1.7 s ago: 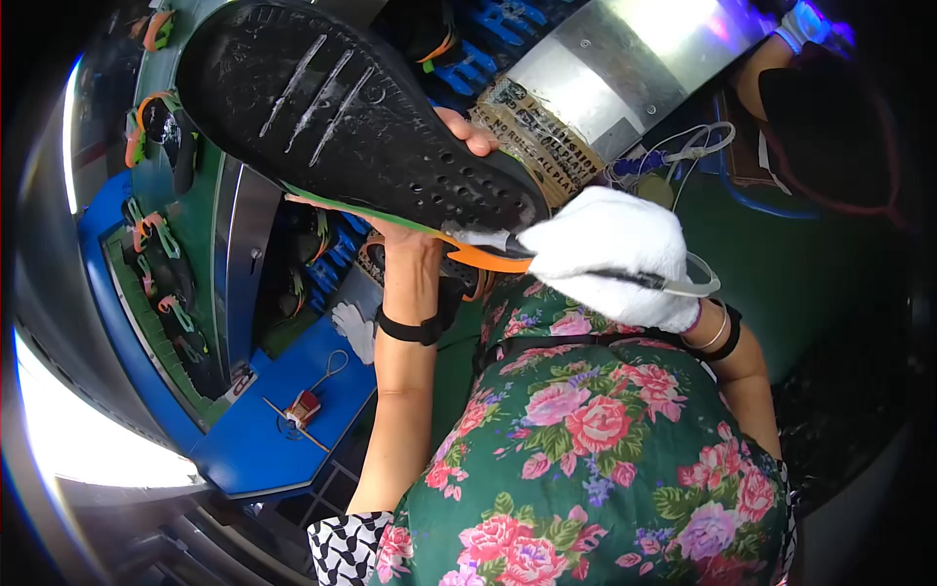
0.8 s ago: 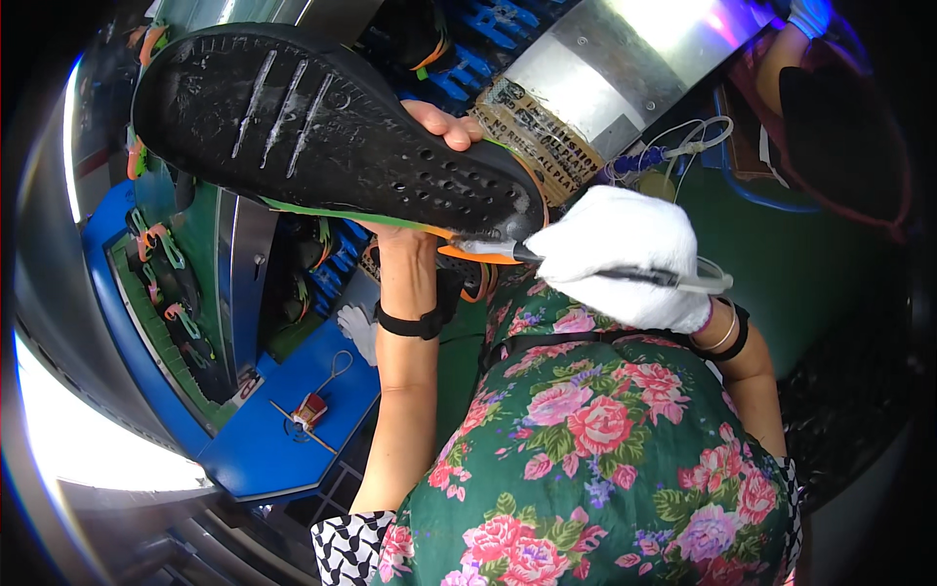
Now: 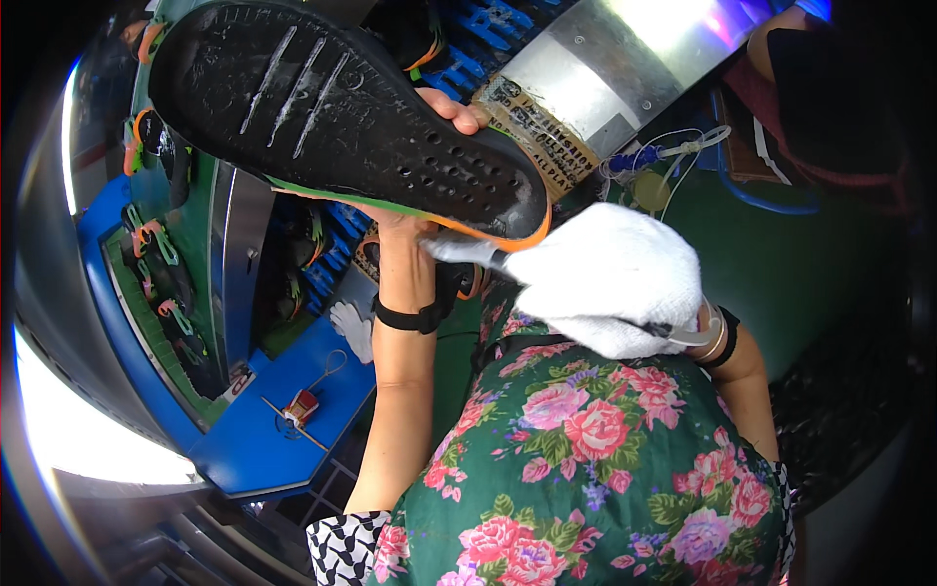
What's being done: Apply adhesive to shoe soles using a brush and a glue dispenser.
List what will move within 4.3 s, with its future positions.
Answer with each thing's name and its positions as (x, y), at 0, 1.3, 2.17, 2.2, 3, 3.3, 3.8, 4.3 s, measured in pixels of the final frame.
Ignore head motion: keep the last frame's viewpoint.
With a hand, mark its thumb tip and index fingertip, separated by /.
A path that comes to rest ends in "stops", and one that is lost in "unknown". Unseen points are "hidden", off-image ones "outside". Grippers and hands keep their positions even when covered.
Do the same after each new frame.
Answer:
black shoe sole with orange and green trim: (344, 125) (374, 132) (433, 136) (435, 139) (478, 120) (497, 125) (542, 121) (573, 137)
glue brush with feed tube: (556, 286) (567, 291) (567, 281) (567, 283) (589, 283) (588, 272) (590, 277) (593, 288)
left hand: (295, 188)/(421, 98) (335, 154)/(435, 118) (302, 148)/(477, 84) (306, 153)/(486, 91) (334, 115)/(474, 43) (364, 76)/(527, 49) (418, 61)/(554, 70) (462, 63)/(580, 97)
right hand: (539, 311)/(524, 299) (564, 308)/(554, 301) (557, 288)/(544, 279) (558, 294)/(542, 283) (582, 294)/(579, 285) (574, 281)/(565, 271) (579, 302)/(565, 293) (583, 305)/(569, 298)

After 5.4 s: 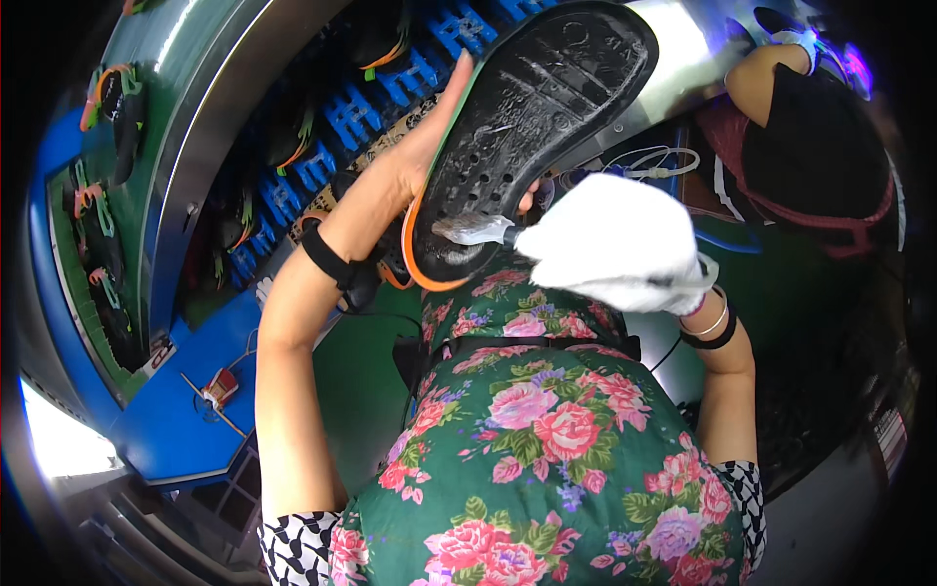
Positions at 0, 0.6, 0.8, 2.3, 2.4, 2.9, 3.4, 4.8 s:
black shoe sole with orange and green trim: (524, 129) (530, 153) (530, 161) (466, 110) (451, 110) (447, 116) (444, 106) (370, 64)
glue brush with feed tube: (564, 249) (581, 233) (585, 228) (565, 173) (557, 169) (526, 106) (500, 101) (515, 160)
left hand: (467, 52)/(560, 118) (431, 75)/(542, 95) (449, 78)/(556, 108) (381, 106)/(460, 85) (373, 122)/(472, 97) (383, 139)/(483, 107) (401, 133)/(481, 109) (321, 86)/(442, 25)
right hand: (569, 283)/(541, 274) (573, 254)/(573, 239) (582, 246)/(578, 227) (537, 185)/(528, 156) (536, 185)/(526, 155) (526, 138)/(500, 99) (510, 139)/(480, 86) (497, 180)/(491, 160)

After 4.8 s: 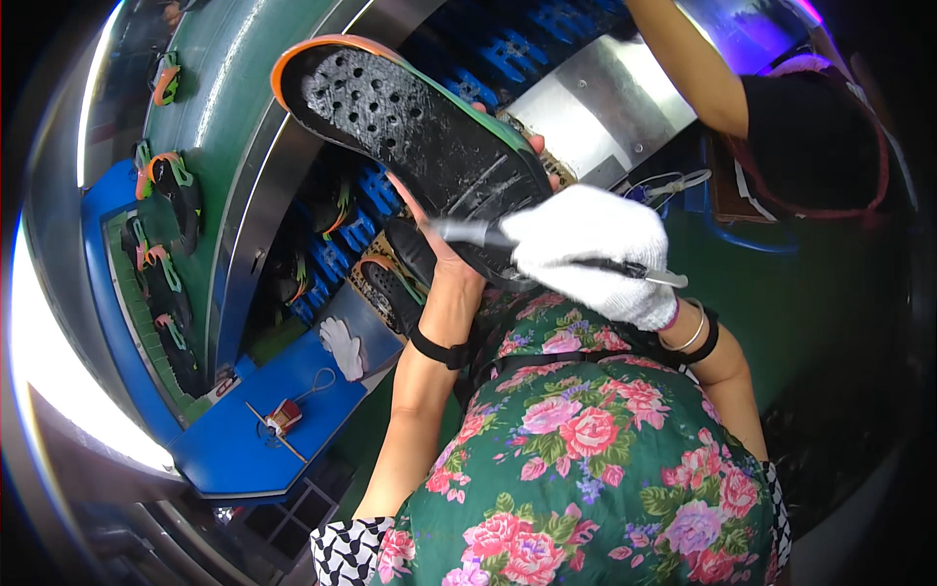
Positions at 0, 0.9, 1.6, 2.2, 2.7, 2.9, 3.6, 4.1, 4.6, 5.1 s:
black shoe sole with orange and green trim: (417, 149) (437, 148) (492, 144) (500, 146) (505, 184) (471, 183) (210, 106) stops
black shoe sole with orange and green trim: (411, 249) (411, 249) (411, 249) (411, 249) (411, 249) (411, 249) (411, 249) (424, 274) (420, 278) (461, 237)
glue brush with feed tube: (549, 249) (567, 295) (566, 310) (566, 283) (587, 161) (546, 244) (598, 222) (587, 202) (559, 206) (569, 210)
left hand: (376, 173)/(476, 109) (363, 177)/(479, 105) (399, 145)/(481, 126) (411, 138)/(476, 128) (450, 189)/(525, 177) (407, 209)/(481, 179) (196, 180)/(250, 116) (431, 264)/(382, 259) (433, 278)/(399, 263) (449, 246)/(480, 209)
right hand: (536, 265)/(528, 254) (551, 311)/(539, 302) (547, 328)/(526, 317) (562, 306)/(549, 297) (574, 165)/(565, 146) (528, 263)/(523, 246) (597, 229)/(589, 215) (586, 204)/(582, 185) (553, 213)/(543, 198) (559, 235)/(548, 204)

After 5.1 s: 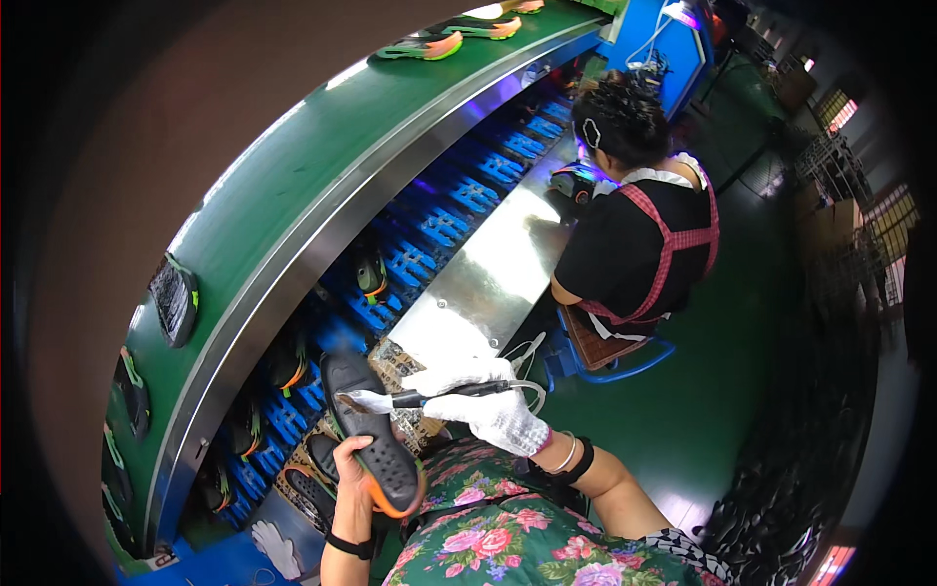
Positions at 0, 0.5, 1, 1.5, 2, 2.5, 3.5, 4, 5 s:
black shoe sole with orange and green trim: (370, 432) (411, 392) (393, 386) (387, 399) (381, 388) (374, 383) (351, 358) (349, 359) (370, 348)
glue brush with feed tube: (436, 394) (453, 385) (417, 419) (417, 399) (423, 418) (436, 424) (436, 426) (449, 411) (466, 411)
left hand: (363, 443)/(382, 413) (335, 382)/(390, 348) (345, 417)/(399, 382) (344, 409)/(405, 378) (339, 401)/(403, 376) (322, 394)/(407, 376) (328, 369)/(380, 358) (324, 366)/(378, 356) (329, 356)/(390, 344)
right hand: (434, 412)/(422, 393) (445, 392)/(441, 380) (418, 430)/(394, 410) (421, 422)/(403, 402) (417, 437)/(396, 421) (434, 439)/(414, 423) (437, 439)/(423, 424) (446, 426)/(437, 411) (463, 420)/(457, 410)

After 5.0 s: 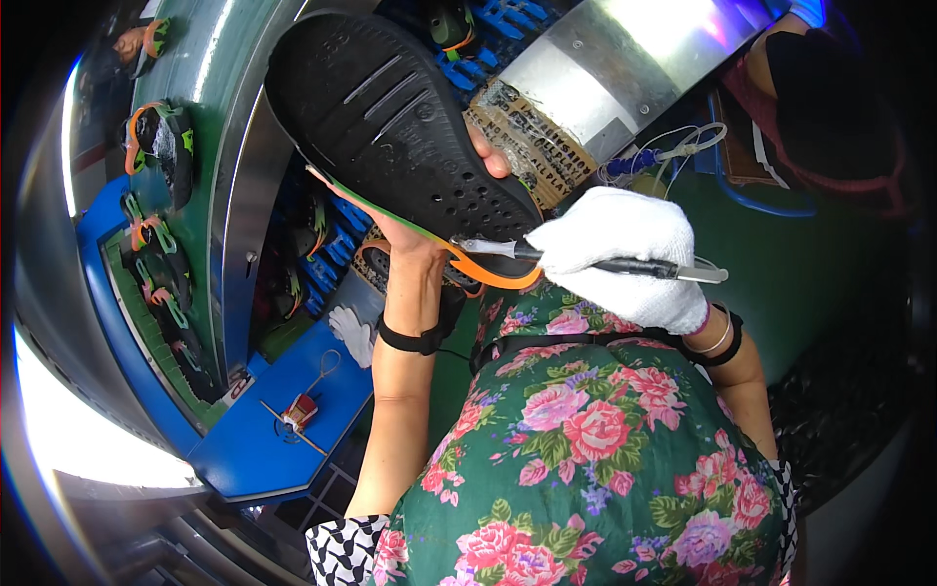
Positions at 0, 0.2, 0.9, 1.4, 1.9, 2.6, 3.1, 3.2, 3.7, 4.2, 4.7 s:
black shoe sole with orange and green trim: (398, 149) (401, 147) (407, 136) (408, 122) (417, 114) (424, 103) (415, 91) (412, 89) (416, 78) (474, 76) (534, 96)
glue brush with feed tube: (568, 258) (578, 252) (592, 259) (602, 265) (603, 277) (617, 259) (620, 268) (628, 249) (629, 225) (598, 249) (601, 223)
left hand: (343, 160)/(450, 127) (343, 159)/(455, 125) (343, 165)/(472, 127) (349, 162)/(476, 114) (324, 163)/(478, 97) (351, 148)/(485, 85) (363, 123)/(467, 67) (362, 122)/(467, 65) (366, 102)/(483, 66) (331, 79)/(510, 37) (426, 39)/(571, 74)
right hand: (560, 270)/(553, 255) (568, 271)/(563, 253) (581, 276)/(578, 262) (589, 280)/(587, 267) (592, 294)/(578, 283) (607, 284)/(599, 280) (609, 287)/(597, 276) (620, 263)/(619, 253) (618, 233)/(616, 213) (591, 259)/(578, 250) (598, 252)/(588, 241)

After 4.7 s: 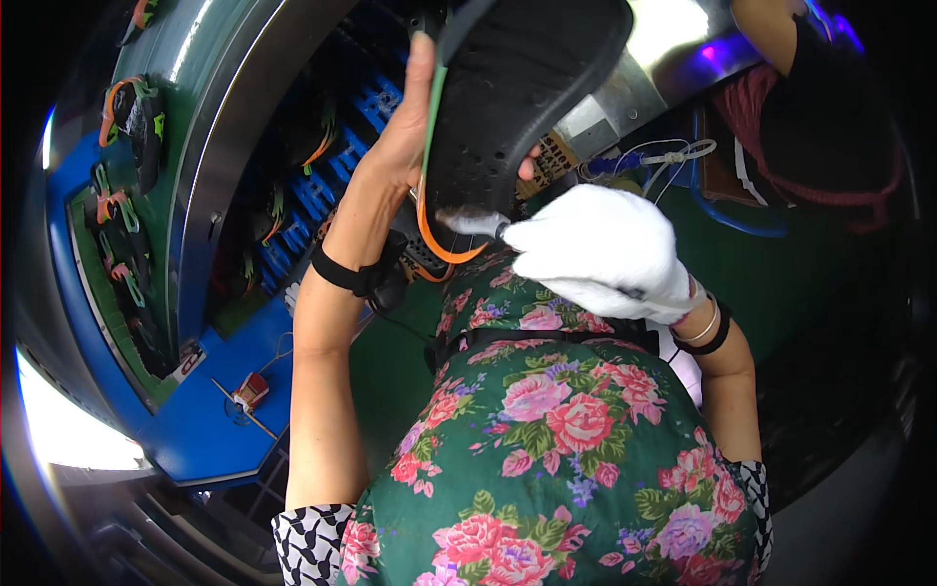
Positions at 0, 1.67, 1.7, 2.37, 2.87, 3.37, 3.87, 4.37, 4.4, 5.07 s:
black shoe sole with orange and green trim: (498, 110) (529, 116) (528, 112) (530, 99) (526, 103) (503, 41) (504, 7) outside outside outside
glue brush with feed tube: (545, 252) (634, 183) (635, 182) (659, 158) (640, 132) (571, 93) (653, 118) (664, 130) (656, 137) (662, 158)
left hand: (396, 38)/(542, 90) (464, 107)/(525, 109) (460, 103)/(527, 105) (477, 87)/(572, 91) (480, 111)/(537, 106) (459, 42)/(550, 41) (456, 22)/(552, 12) (466, 1)/outside outside outside
right hand: (538, 279)/(528, 270) (607, 188)/(601, 156) (609, 187)/(603, 155) (631, 161)/(637, 130) (613, 151)/(617, 105) (589, 118)/(584, 48) (632, 136)/(644, 97) (646, 155)/(660, 133) (642, 158)/(656, 133) (639, 183)/(653, 157)

